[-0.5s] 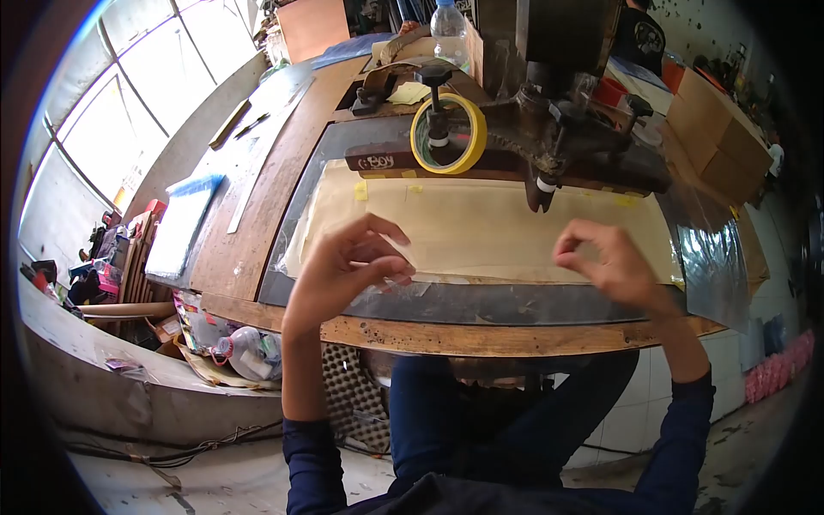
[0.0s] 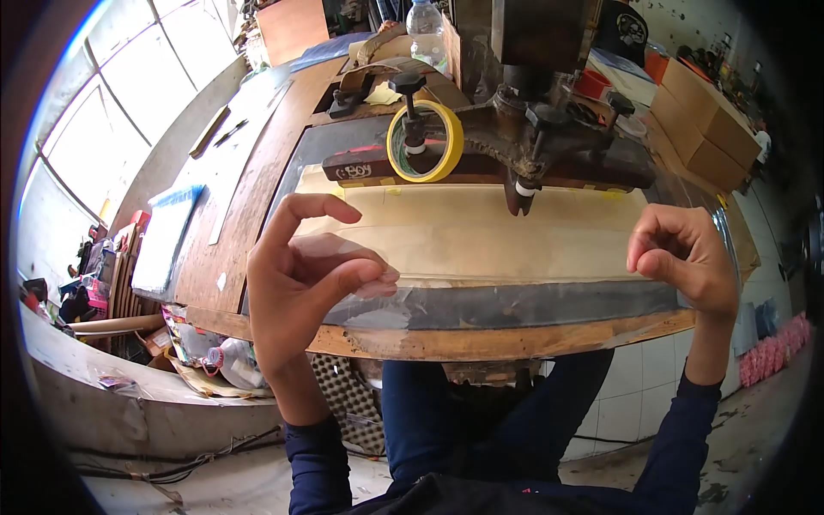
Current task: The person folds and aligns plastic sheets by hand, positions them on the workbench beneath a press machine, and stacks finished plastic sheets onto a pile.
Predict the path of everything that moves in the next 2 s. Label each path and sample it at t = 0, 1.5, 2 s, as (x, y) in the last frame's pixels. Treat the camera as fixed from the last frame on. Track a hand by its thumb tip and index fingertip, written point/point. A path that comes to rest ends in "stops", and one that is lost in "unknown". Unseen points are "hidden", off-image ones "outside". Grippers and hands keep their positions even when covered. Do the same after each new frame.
clear plastic sheet: (509, 286) (213, 296) (231, 304)
left hand: (372, 258)/(339, 210) (177, 191)/(174, 161) (255, 257)/(230, 237)
right hand: (634, 264)/(636, 265) (600, 288)/(600, 293) (591, 310)/(590, 312)

